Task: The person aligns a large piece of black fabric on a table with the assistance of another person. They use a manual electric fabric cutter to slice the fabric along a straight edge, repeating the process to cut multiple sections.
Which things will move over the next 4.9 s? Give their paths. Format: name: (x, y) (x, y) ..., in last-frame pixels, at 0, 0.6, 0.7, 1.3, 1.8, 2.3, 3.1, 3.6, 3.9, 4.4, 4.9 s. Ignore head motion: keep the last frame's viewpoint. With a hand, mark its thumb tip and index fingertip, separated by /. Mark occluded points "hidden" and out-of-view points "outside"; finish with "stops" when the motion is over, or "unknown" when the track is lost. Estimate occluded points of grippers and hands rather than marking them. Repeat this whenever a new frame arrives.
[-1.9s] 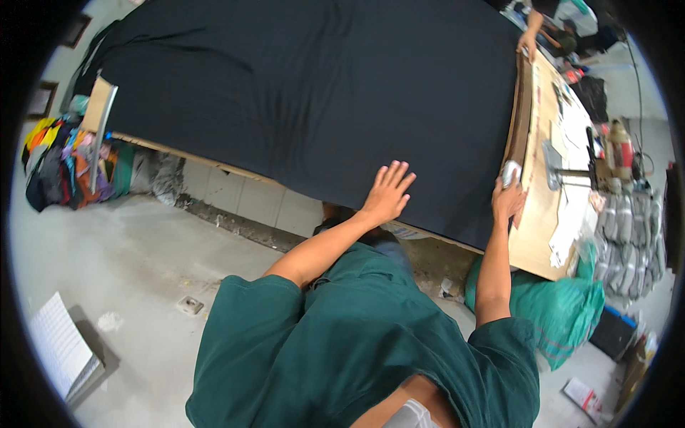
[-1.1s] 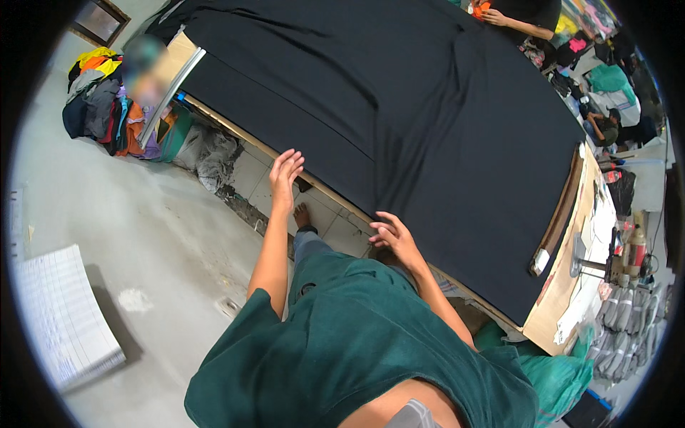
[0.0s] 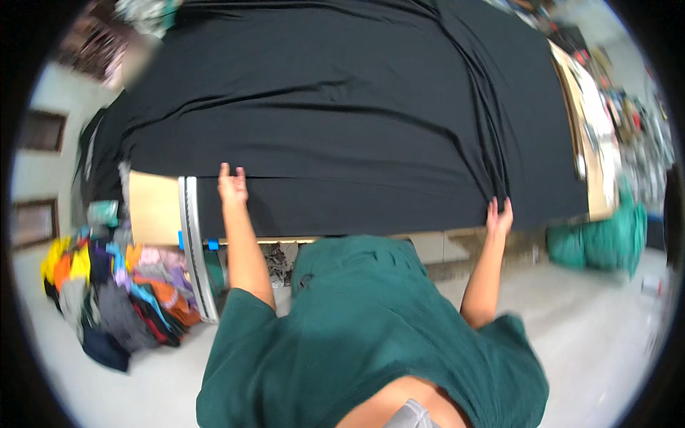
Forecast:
large black fabric: (342, 118) (347, 119) (340, 122) (332, 118) (309, 147) (304, 150) (311, 136) (313, 135) (312, 140) (309, 135) (322, 132)
left hand: (223, 163)/(229, 165) (142, 225)/(156, 226) (141, 242)/(153, 249) (142, 219)/(149, 224) (126, 227)/(133, 229) (159, 235)/(166, 240) (154, 234)/(162, 233) (165, 237)/(174, 239) (164, 239)/(173, 242) (163, 236)/(172, 240) (160, 229)/(167, 229)
right hand: (506, 202)/(507, 197) (486, 227)/(487, 218) (482, 228)/(482, 220) (437, 218)/(435, 214) (444, 223)/(443, 218) (426, 227)/(425, 221) (421, 229)/(419, 221) (413, 232)/(416, 227) (347, 283)/(350, 278) (360, 277)/(360, 277) (393, 230)/(392, 234)

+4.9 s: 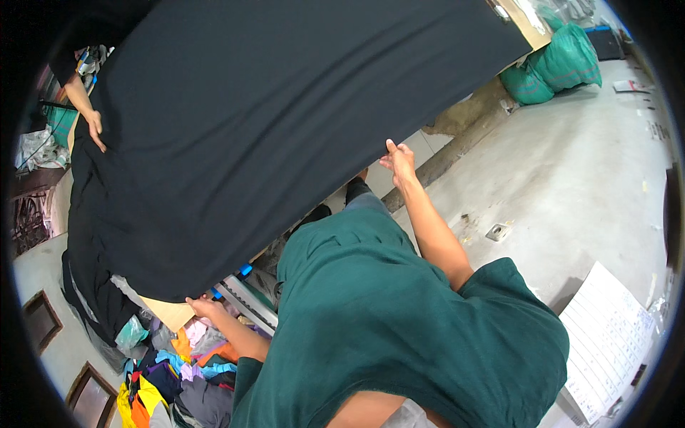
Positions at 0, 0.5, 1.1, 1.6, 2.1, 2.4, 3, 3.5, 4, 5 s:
large black fabric: (262, 112) (265, 110) (270, 112) (260, 116) (263, 120) (301, 87) (326, 60) (322, 58) (319, 61) (346, 57)
left hand: (185, 297)/(191, 292) (176, 316)/(183, 310) (189, 292)/(201, 294) (202, 291)/(212, 292) (243, 255)/(248, 262) (251, 246)/(259, 248) (261, 235)/(265, 234) (269, 215)/(283, 216) (285, 230)/(299, 230) (266, 235)/(272, 233)
right hand: (389, 140)/(389, 146) (404, 134)/(406, 143) (385, 142)/(385, 149) (386, 148)/(389, 157) (416, 121)/(416, 131) (449, 93)/(446, 102) (459, 85)/(455, 94) (430, 95)/(428, 109) (442, 109)/(440, 123) (477, 78)/(472, 84)

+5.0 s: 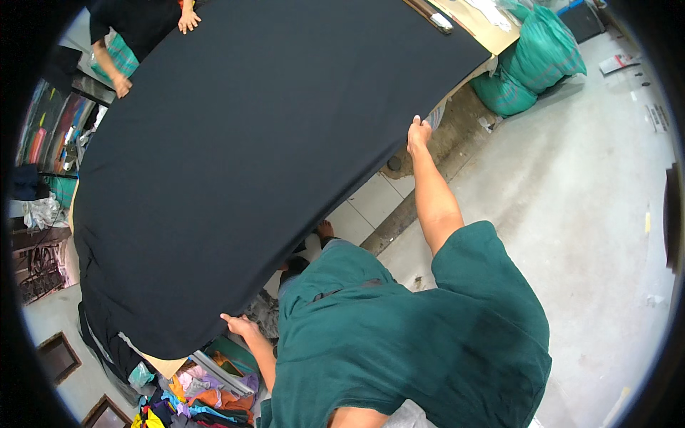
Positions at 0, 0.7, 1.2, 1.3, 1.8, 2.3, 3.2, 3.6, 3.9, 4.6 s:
large black fabric: (252, 144) (200, 192) (165, 241) (159, 244) (140, 275) (144, 285) (157, 275) (155, 276) (140, 258) (146, 264)
left hand: (218, 313)/(227, 308) (211, 316)/(215, 314) (180, 342)/(184, 340) (178, 341)/(182, 339) (177, 357)/(184, 352) (183, 356)/(191, 349) (213, 334)/(223, 331) (209, 322)/(222, 317) (211, 319)/(218, 316) (205, 320)/(218, 317)
right hand: (419, 117)/(416, 125) (403, 129)/(401, 134) (316, 210)/(317, 219) (302, 223)/(304, 231) (272, 250)/(277, 255) (277, 252)/(281, 255) (259, 273)/(261, 270) (262, 269)/(267, 273) (264, 265)/(270, 270) (257, 258)/(265, 269)

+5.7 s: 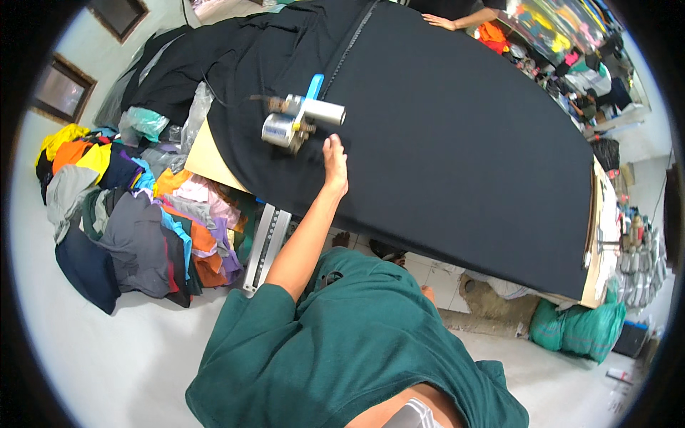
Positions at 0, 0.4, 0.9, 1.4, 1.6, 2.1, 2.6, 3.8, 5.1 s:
large black fabric: (428, 139) (428, 139) (428, 139) (428, 139) (428, 139) (428, 139) (428, 139) (364, 83) (551, 194)
electric fabric cutter with blue handle: (300, 118) (255, 235) (305, 95) hidden hidden hidden hidden hidden hidden
long metal cutter guide rail: (267, 246) (267, 246) (267, 246) (267, 246) (267, 246) (297, 144) (294, 136) (342, 245) (342, 245)
left hand: (334, 140)/(329, 139) (274, 247)/(264, 239) (366, 100)/(348, 92) (336, 168)/(342, 166) (245, 229)/(248, 229) (246, 245)/(253, 257) (232, 243)/(244, 262) (189, 122)/(201, 118) (590, 279)/(578, 280)
right hand: (418, 288)/(417, 291) (418, 278)/(416, 280) (426, 262)/(423, 264) (434, 266)/(428, 267) (451, 216)/(448, 212) (317, 185)/(324, 164) (311, 174)/(309, 157) (474, 284)/(473, 278) (565, 304)/(566, 300)

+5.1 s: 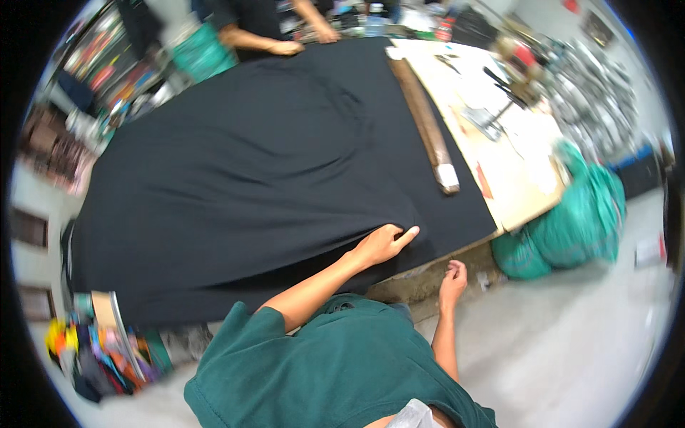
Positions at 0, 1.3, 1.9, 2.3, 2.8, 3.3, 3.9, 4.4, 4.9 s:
large black fabric: (262, 177) (480, 164) (429, 166) (337, 177) (301, 187) (283, 211) (283, 223) (286, 224) (289, 223)
long brown weight bar with white ends: (424, 118) (436, 116) (443, 117) (440, 130) stops
left hand: (415, 233)/(392, 248) (363, 276)/(379, 275) (375, 250)/(389, 256) (380, 250)/(388, 246) (264, 248)/(271, 244) (189, 287)/(195, 285) (207, 320)/(212, 321) (209, 318)/(214, 321) (211, 316)/(220, 319)
right hand: (453, 267)/(451, 260) (443, 186)/(449, 161) (446, 184)/(445, 171) (402, 234)/(396, 248) (426, 222)/(424, 223) (405, 247)/(415, 242) (413, 251)/(420, 251) stops

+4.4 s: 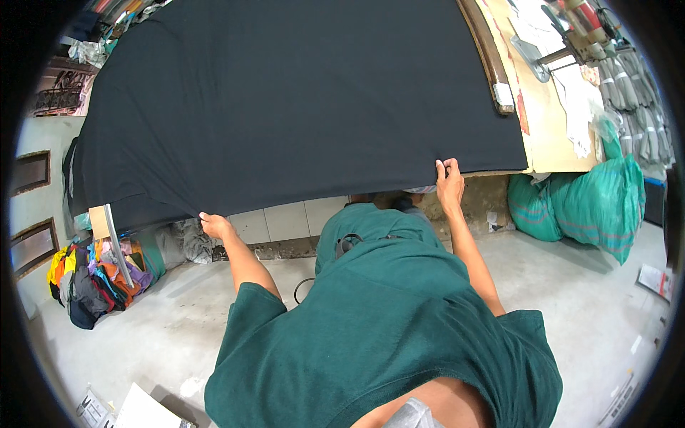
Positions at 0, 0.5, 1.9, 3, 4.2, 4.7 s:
large black fabric: (294, 96) (298, 96) (321, 97) (298, 94) (151, 134) (151, 119)
long brown weight bar with white ends: (487, 48) (487, 48) (480, 29) (412, 7) (372, 11) (372, 11)
left hand: (200, 212)/(207, 216) (202, 210)/(213, 214) (307, 185)/(310, 184) (320, 181)/(318, 181) (134, 251)/(135, 246) (126, 228)/(127, 223)
right hand: (439, 162)/(445, 167) (440, 162)/(446, 166) (486, 96)/(500, 82) (431, 77)/(447, 55) (210, 212)/(214, 194) (226, 193)/(227, 195)

